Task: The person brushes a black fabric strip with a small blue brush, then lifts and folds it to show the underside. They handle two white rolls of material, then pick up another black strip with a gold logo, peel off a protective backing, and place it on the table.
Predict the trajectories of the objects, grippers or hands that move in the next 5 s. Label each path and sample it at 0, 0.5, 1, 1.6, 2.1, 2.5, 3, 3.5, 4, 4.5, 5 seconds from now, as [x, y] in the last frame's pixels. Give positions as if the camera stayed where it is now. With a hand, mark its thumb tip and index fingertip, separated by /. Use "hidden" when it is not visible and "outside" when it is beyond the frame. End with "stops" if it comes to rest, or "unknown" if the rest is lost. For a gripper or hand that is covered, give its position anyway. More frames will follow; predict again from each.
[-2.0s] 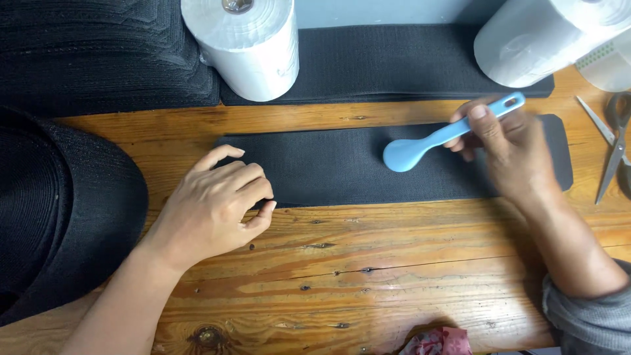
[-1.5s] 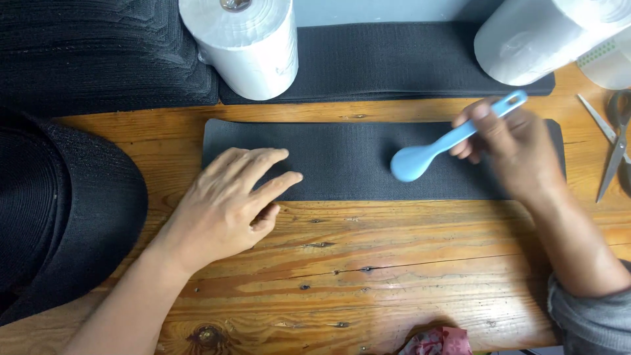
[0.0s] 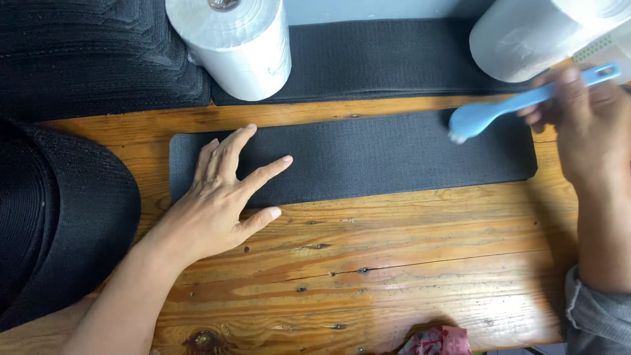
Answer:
small blue brush: [523, 101] [475, 115] [417, 148] [446, 105] [514, 112] [536, 141] [522, 135] [537, 104] [529, 124] [546, 114] [510, 99]
right hand: [566, 67]/[535, 89] [514, 92]/[492, 104] [442, 134]/[421, 137] [472, 102]/[453, 100] [550, 76]/[523, 96] [556, 103]/[534, 127] [544, 97]/[520, 120] [579, 70]/[548, 89] [553, 80]/[530, 112] [579, 69]/[551, 98] [559, 72]/[520, 85]

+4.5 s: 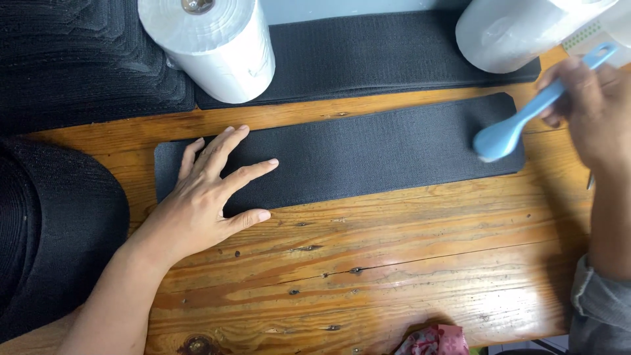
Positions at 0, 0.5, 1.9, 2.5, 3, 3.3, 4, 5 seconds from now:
small blue brush: [537, 105] [498, 91] [549, 109] [524, 92] [470, 109] [478, 100] [402, 168] [592, 129]
right hand: [568, 58]/[541, 88] [546, 62]/[509, 76] [589, 59]/[566, 89] [560, 61]/[522, 80] [490, 100]/[464, 107] [507, 80]/[473, 97] [422, 146]/[399, 163] [589, 92]/[597, 93]

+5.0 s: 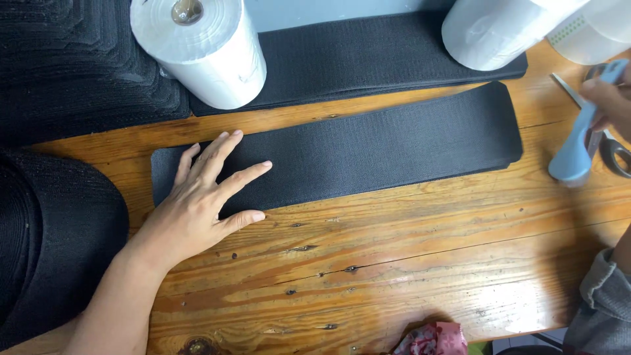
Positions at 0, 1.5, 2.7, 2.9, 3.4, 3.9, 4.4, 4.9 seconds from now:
small blue brush: [586, 123] [580, 152] stops
plain black fabric strip: [339, 157] [358, 137] [401, 117] [400, 119] [398, 122] [398, 119] [384, 103] [375, 105]
left hand: [258, 214]/[268, 165] [212, 180]/[227, 157] [235, 194]/[216, 181] [231, 191]/[218, 178] [248, 198]/[231, 132] [238, 182]/[205, 114] [217, 162]/[200, 128] [221, 168]/[206, 135]
right hand: [579, 86]/[588, 88] [510, 120]/[492, 114] [567, 85]/[564, 73] [572, 88]/[561, 81] [573, 87]/[559, 81] [574, 93]/[581, 99] [558, 89]/[572, 48] [491, 136]/[543, 49]

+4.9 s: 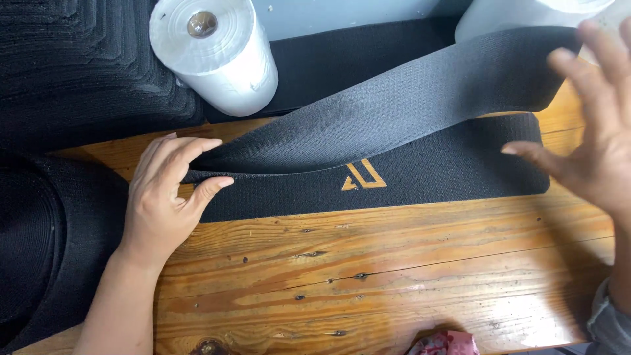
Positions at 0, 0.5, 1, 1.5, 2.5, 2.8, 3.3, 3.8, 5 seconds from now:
plain black fabric strip: [385, 113] [390, 154] [374, 153] [359, 164] [352, 169] [351, 168] [355, 173] [365, 165] [371, 159]
left hand: [231, 177]/[217, 144] [223, 201]/[203, 161] [236, 193]/[220, 140] [254, 214]/[236, 143] [247, 181]/[242, 171] [248, 181]/[241, 175] [244, 183]/[239, 157] [246, 182]/[238, 166] [221, 183]/[205, 122]
right hand: [505, 145]/[561, 56] [469, 168]/[479, 99] [494, 151]/[504, 97] [483, 146]/[480, 129] [463, 160]/[454, 145] [467, 158]/[456, 145] [472, 175]/[469, 132] [492, 164]/[494, 144] [546, 118]/[574, 49]

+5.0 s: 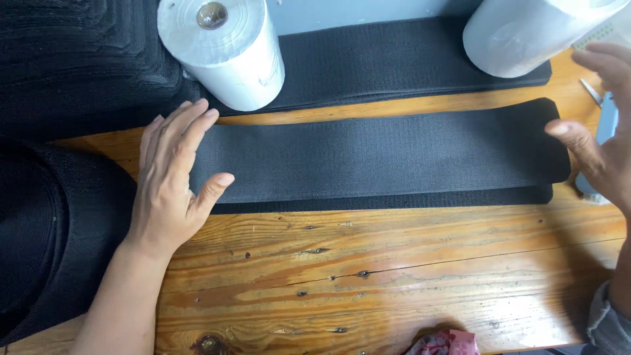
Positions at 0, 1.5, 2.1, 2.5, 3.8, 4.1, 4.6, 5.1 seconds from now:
plain black fabric strip: [375, 157] [375, 157] [375, 157] [375, 157] [389, 144] [384, 143] stops
smaller white plastic roll: [226, 49] [226, 49] [226, 49] [225, 38] [249, 96] [239, 220] [261, 289] [255, 292]
larger white plastic roll: [529, 29] [580, 75] [450, 307] stops
left hand: [228, 178]/[212, 115] [195, 191]/[210, 142] [189, 112]/[101, 33] [261, 100]/[230, 21] [264, 158]/[194, 172] [240, 296]/[168, 307] outside [222, 160]/[193, 131]
right hand: [551, 121]/[582, 53] [594, 167]/outside outside/[467, 310] [547, 124]/[561, 86] [538, 108]/[536, 87] [541, 105]/[541, 83] [544, 98]/[541, 80] [543, 89]/[539, 78]

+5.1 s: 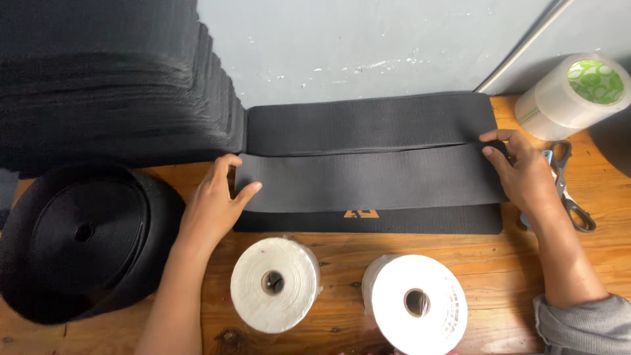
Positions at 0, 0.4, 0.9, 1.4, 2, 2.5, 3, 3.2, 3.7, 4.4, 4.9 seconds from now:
plain black fabric strip: [373, 179] [372, 182] [385, 169] [382, 159] [385, 161] [385, 162] [388, 166] [384, 167] [388, 170] [374, 171] [375, 179]
left hand: [255, 189]/[237, 168] [240, 185]/[251, 175] [248, 190]/[248, 157] [240, 184]/[232, 150] [241, 180]/[238, 172] [239, 177]/[240, 167] [243, 178]/[248, 163] [246, 186]/[248, 171] [257, 204]/[262, 173] [263, 196]/[273, 170] [273, 192]/[276, 176]
right hand: [486, 149]/[483, 141] [497, 150]/[491, 146] [519, 152]/[518, 137] [514, 176]/[523, 125] [529, 162]/[533, 156] [532, 153]/[540, 150] [528, 150]/[531, 136] [522, 151]/[529, 137] [522, 149]/[537, 141] [486, 172]/[488, 143] [488, 166]/[489, 158]

